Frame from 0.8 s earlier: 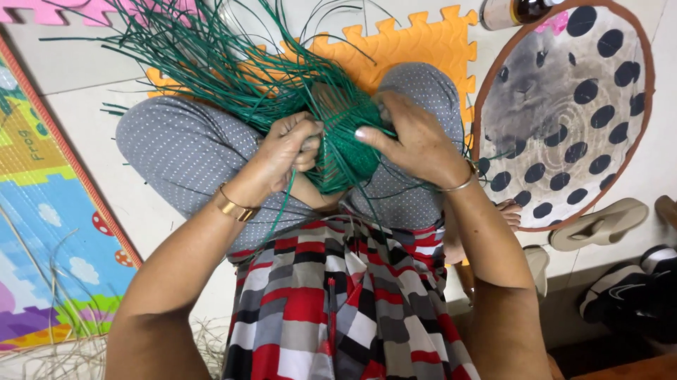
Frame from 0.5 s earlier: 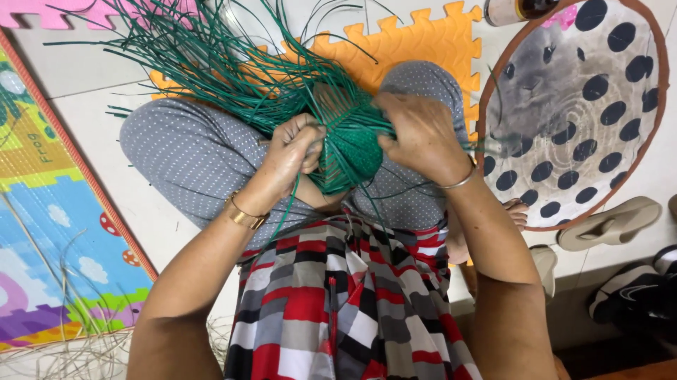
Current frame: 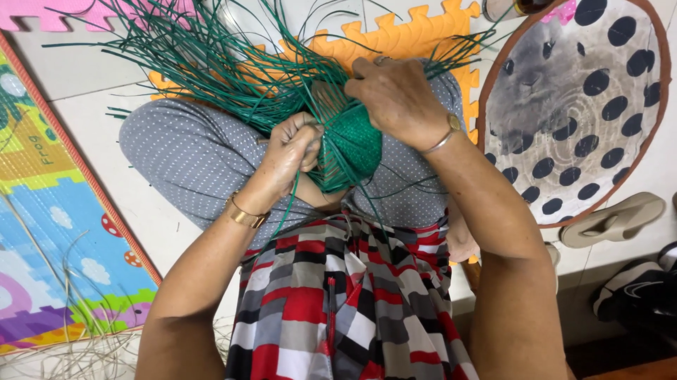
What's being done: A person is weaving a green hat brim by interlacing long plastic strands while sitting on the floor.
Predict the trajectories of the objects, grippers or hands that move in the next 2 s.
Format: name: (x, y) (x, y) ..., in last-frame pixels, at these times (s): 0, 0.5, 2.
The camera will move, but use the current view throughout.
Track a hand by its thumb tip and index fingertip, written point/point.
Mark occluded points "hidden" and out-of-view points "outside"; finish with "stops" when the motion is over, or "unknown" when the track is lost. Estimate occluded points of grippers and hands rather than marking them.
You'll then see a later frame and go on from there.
green woven hat with long loose strands: (347, 144) (344, 141) (332, 149)
right hand: (362, 86)/(364, 96) (374, 116)/(381, 107) (334, 141)/(326, 133)

